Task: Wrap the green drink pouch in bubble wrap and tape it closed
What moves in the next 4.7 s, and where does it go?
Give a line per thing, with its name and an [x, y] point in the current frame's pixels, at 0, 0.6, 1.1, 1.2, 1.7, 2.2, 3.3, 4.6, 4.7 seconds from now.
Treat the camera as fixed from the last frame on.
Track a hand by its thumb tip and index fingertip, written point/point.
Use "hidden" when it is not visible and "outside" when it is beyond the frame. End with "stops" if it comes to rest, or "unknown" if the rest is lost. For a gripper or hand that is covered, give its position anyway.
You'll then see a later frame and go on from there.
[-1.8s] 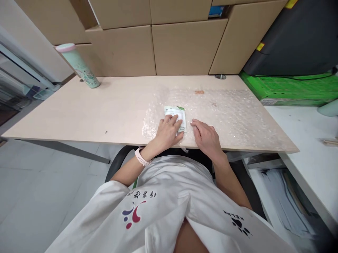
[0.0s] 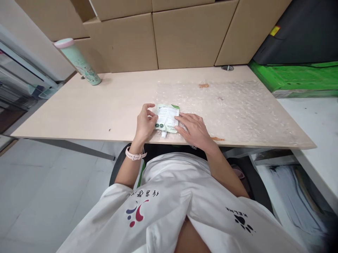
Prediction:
green and white drink pouch: [167, 119] [166, 118] [173, 115] [177, 119] [190, 116] [190, 120] [202, 115] [212, 117] [213, 116]
clear bubble wrap sheet: [222, 112] [222, 113] [228, 112] [232, 112] [232, 112] [235, 112] [219, 106] [210, 107] [211, 107]
left hand: [155, 117]/[154, 107] [151, 115]/[147, 107] [168, 121]/[167, 108] [184, 128]/[182, 109] [194, 131]/[202, 124] [187, 127]/[180, 111] [207, 130]/[205, 115] [225, 137]/[230, 126] [225, 138]/[230, 127]
right hand: [176, 126]/[173, 119] [171, 132]/[166, 122] [179, 123]/[174, 118] [185, 121]/[179, 118] [213, 123]/[204, 118] [193, 129]/[192, 118] [216, 124]/[211, 121] [238, 137]/[229, 136] [250, 132]/[244, 130]

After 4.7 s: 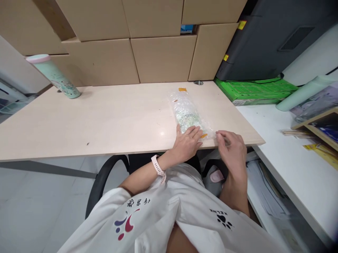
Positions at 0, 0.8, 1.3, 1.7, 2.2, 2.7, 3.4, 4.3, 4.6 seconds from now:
green and white drink pouch: [189, 124] [187, 128] [190, 128] [196, 143] [185, 154] [187, 137] [178, 125] [175, 123] [172, 122]
clear bubble wrap sheet: [189, 116] [187, 116] [192, 120] [198, 128] [180, 132] [184, 134] [177, 125] [175, 123] [172, 120]
left hand: [200, 142]/[204, 133] [191, 148]/[200, 136] [187, 141]/[191, 139] [180, 162]/[198, 154] [171, 129]/[187, 116] [181, 134]/[180, 121] [182, 132]/[181, 114] [180, 141]/[174, 118] [175, 137]/[159, 113]
right hand: [218, 136]/[214, 134] [200, 143]/[194, 143] [202, 136]/[193, 142] [199, 138]/[198, 132] [190, 160]/[186, 154] [191, 129]/[191, 122] [179, 125]/[177, 111] [185, 122]/[188, 114] [179, 117]/[177, 109]

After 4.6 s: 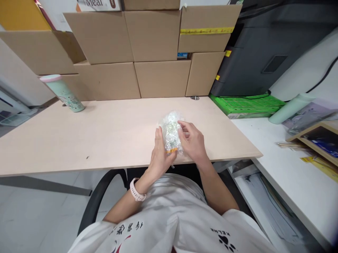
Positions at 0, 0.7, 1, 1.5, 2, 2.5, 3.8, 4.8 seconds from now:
green and white drink pouch: [172, 134] [157, 136] [162, 134] [162, 131] [141, 137] [170, 135] [158, 142] [156, 143]
clear bubble wrap sheet: [172, 134] [171, 126] [175, 127] [177, 123] [168, 130] [188, 132] [188, 132] [192, 133]
left hand: [175, 149]/[160, 126] [152, 144]/[136, 130] [160, 146]/[170, 135] [152, 146]/[148, 126] [126, 147]/[100, 143] [129, 147]/[116, 133] [153, 158]/[156, 152] [153, 150]/[143, 136]
right hand: [178, 130]/[176, 123] [197, 123]/[194, 116] [202, 127]/[200, 121] [203, 128]/[202, 120] [214, 132]/[215, 125] [249, 133]/[267, 120] [160, 151]/[157, 144] [153, 166]/[155, 141]

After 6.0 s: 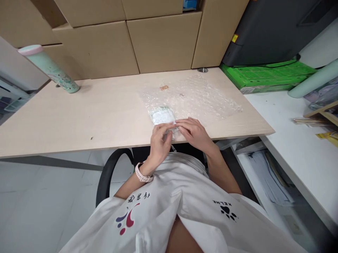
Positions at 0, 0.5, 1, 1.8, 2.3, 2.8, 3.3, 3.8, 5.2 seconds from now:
green and white drink pouch: [163, 118] [164, 121] [174, 119] [173, 115] [174, 112] [190, 112] [187, 116] [184, 121] [182, 148]
clear bubble wrap sheet: [189, 104] [188, 105] [187, 108] [189, 105] [188, 106] [190, 102] [187, 106] [184, 109] [174, 119]
left hand: [171, 132]/[174, 125] [171, 139]/[158, 118] [184, 137]/[185, 128] [180, 133]/[183, 134] [172, 128]/[166, 114] [195, 131]/[197, 122] [193, 135]/[193, 132] [186, 141]/[188, 129] [175, 128]/[186, 109]
right hand: [180, 128]/[173, 127] [170, 141]/[164, 130] [181, 146]/[178, 144] [188, 131]/[186, 132] [178, 137]/[176, 124] [199, 133]/[194, 133] [211, 125]/[213, 129] [191, 137]/[188, 136] [191, 152]/[184, 136]

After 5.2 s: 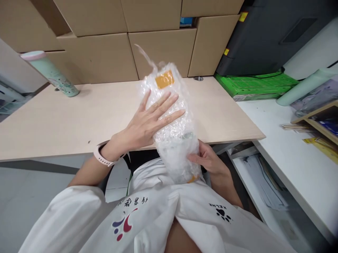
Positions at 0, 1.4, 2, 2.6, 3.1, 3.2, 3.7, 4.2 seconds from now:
green and white drink pouch: [180, 151] [172, 124] [173, 124] [171, 122] [154, 121] [157, 121] [149, 111] [169, 121]
clear bubble wrap sheet: [172, 123] [173, 122] [173, 123] [172, 123] [171, 103] [174, 102] [198, 90] [191, 113]
left hand: [172, 132]/[183, 114] [184, 144]/[176, 120] [181, 143]/[175, 119] [173, 137]/[166, 116] [143, 126]/[119, 117] [141, 127]/[118, 115] [148, 127]/[139, 116] [153, 129]/[153, 123]
right hand: [188, 155]/[181, 140] [178, 128]/[175, 112] [185, 125]/[186, 111] [185, 125]/[183, 124] [193, 97]/[187, 99] [203, 92]/[196, 94] [252, 83]/[242, 90] [226, 104]/[211, 95]

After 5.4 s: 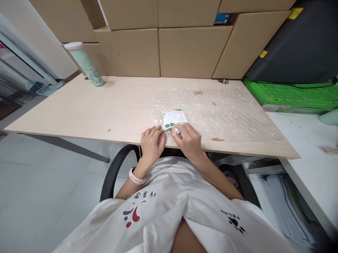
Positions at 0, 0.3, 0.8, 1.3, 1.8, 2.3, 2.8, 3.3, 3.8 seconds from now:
green and white drink pouch: [175, 120] [172, 123] [165, 127] [171, 121] [190, 122] [189, 124] [186, 123] [189, 124] [180, 123]
clear bubble wrap sheet: [217, 118] [217, 118] [213, 119] [217, 116] [226, 117] [230, 122] [228, 121] [231, 122] [220, 119]
left hand: [164, 135]/[165, 132] [154, 132]/[152, 125] [147, 132]/[145, 123] [165, 135]/[158, 119] [189, 133]/[197, 126] [184, 140]/[193, 140] [189, 141]/[196, 142] [187, 135]/[178, 119] [182, 138]/[168, 118]
right hand: [175, 127]/[174, 129] [172, 135]/[172, 136] [167, 140]/[167, 140] [165, 145]/[170, 134] [200, 140]/[200, 136] [208, 135]/[203, 137] [197, 122]/[198, 127] [202, 122]/[202, 123] [191, 131]/[183, 126]

